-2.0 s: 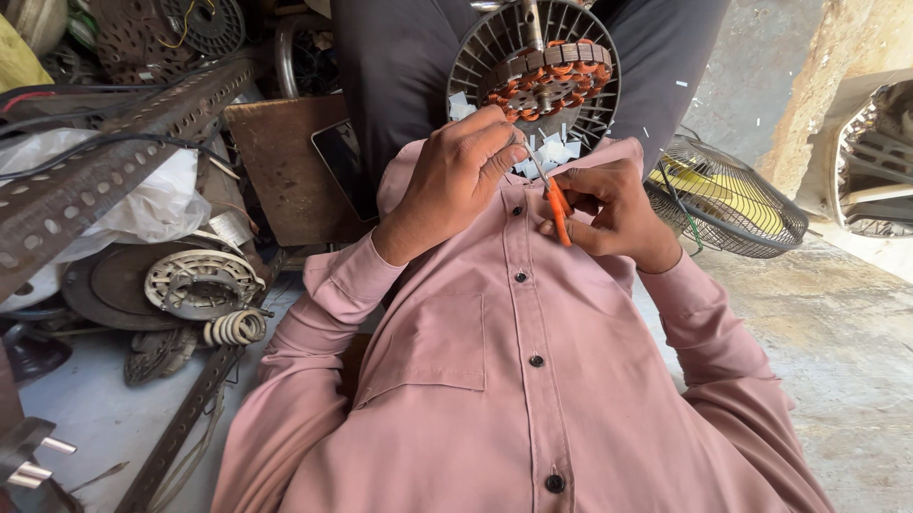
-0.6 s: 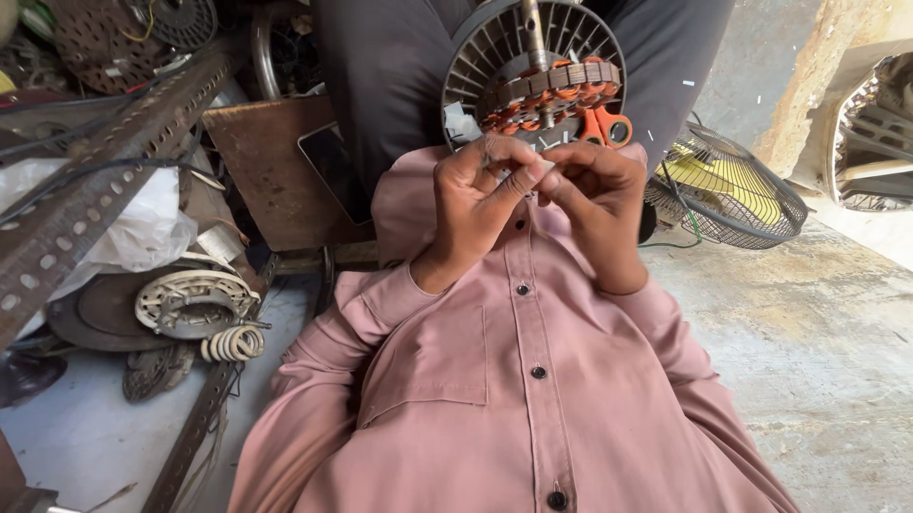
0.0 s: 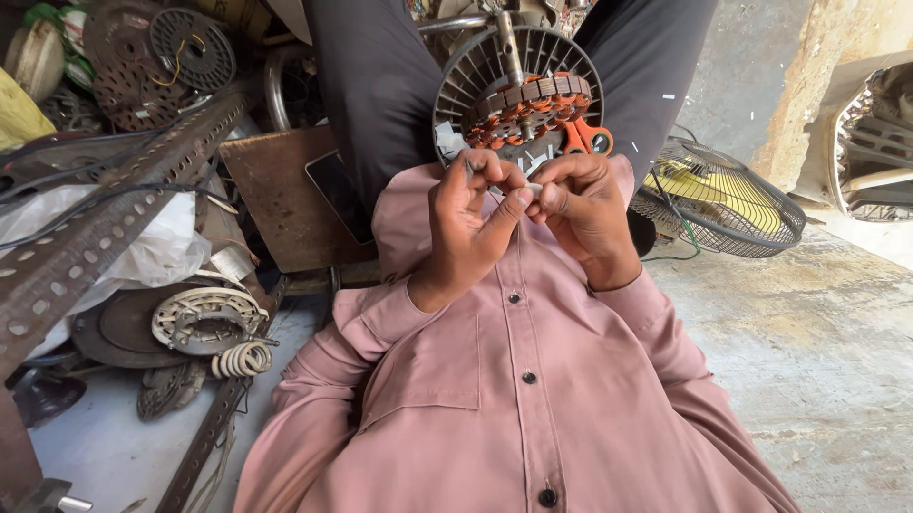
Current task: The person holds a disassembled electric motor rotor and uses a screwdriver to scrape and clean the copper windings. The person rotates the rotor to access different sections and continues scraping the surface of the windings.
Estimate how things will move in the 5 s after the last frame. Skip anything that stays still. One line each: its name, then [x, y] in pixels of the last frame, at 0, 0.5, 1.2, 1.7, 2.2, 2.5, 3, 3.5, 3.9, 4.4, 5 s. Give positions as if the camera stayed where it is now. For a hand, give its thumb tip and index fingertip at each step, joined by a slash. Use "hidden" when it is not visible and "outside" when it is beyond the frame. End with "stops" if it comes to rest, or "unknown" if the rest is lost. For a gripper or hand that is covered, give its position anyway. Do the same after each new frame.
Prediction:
motor rotor with copper windings and shaft: [526, 107] [526, 107] [526, 107] [526, 107] [526, 107] [526, 107] [514, 112] [520, 114] [521, 117] [518, 120] [509, 112]
small white insulation paper piece: [532, 190] [537, 192] [537, 193] [532, 193] [532, 187] [516, 160] [516, 85] [507, 89] [494, 91] [492, 96] [485, 88]
left hand: [528, 190]/[500, 181] [532, 194]/[509, 178] [533, 193]/[525, 187] [522, 182]/[524, 191] [528, 174]/[524, 177] [502, 146]/[499, 142] [490, 114]/[488, 93] [497, 112]/[495, 96] [497, 120]/[495, 101] [491, 123]/[493, 103] [482, 100]/[464, 45]
right hand: [549, 191]/[544, 179] [543, 190]/[545, 190] [544, 195]/[551, 182] [547, 198]/[545, 180] [536, 187]/[541, 175] [523, 169]/[534, 156] [518, 86]/[525, 81] [519, 84]/[514, 81] [501, 89]/[500, 83] [500, 90]/[500, 89] [496, 85]/[489, 77]

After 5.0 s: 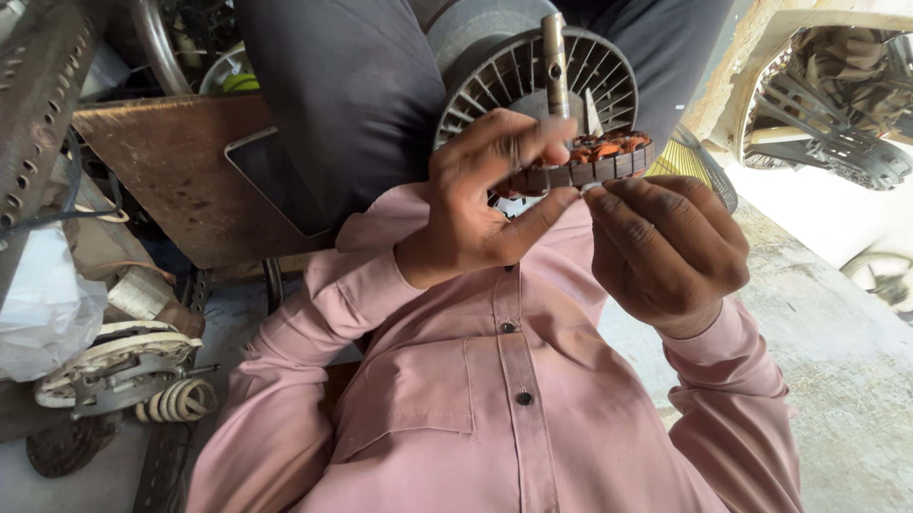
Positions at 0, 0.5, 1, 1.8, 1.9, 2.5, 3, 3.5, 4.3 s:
small white insulation paper piece: [585, 190] [583, 196] [580, 200] [585, 209] [593, 206] [613, 194] [614, 189] [613, 188] [607, 186]
left hand: [568, 192]/[570, 126] [570, 191]/[585, 105] [568, 190]/[578, 124] [570, 202]/[566, 146] [575, 201]/[570, 147] [592, 201]/[590, 143] [592, 195]/[595, 153] [594, 192]/[598, 154] [585, 192]/[586, 157]
right hand: [598, 185]/[598, 183] [587, 200]/[594, 193] [593, 195]/[587, 190] [616, 200]/[621, 206] [602, 201]/[611, 209] [616, 194]/[633, 198] [628, 185]/[635, 188] [629, 182]/[632, 188] [613, 184]/[618, 181]

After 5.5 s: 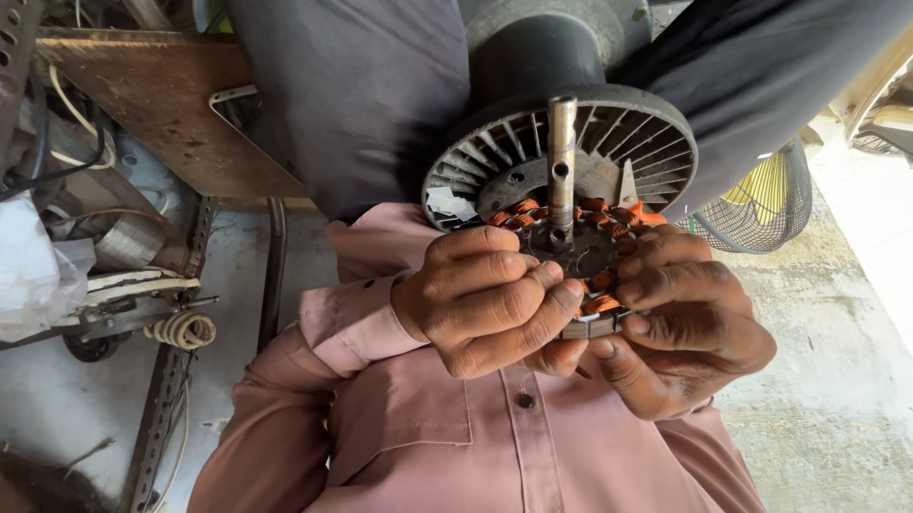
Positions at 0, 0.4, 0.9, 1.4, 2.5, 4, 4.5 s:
motor rotor with copper windings and shaft: [568, 265] [592, 277] stops
small white insulation paper piece: hidden hidden [513, 348] [509, 399] [564, 489] [574, 502] [574, 464]
left hand: [570, 331]/[579, 288] [492, 364]/[487, 301] [512, 347]/[506, 341] [517, 421]/[514, 403] [559, 511]/[556, 498] outside [577, 482]/[574, 476]
right hand: [603, 346]/[635, 325] [737, 395]/[766, 359] [736, 493]/[750, 486] [612, 466]/[624, 471] [581, 489]/[579, 471] [577, 485]/[585, 469] [576, 462]/[590, 446]

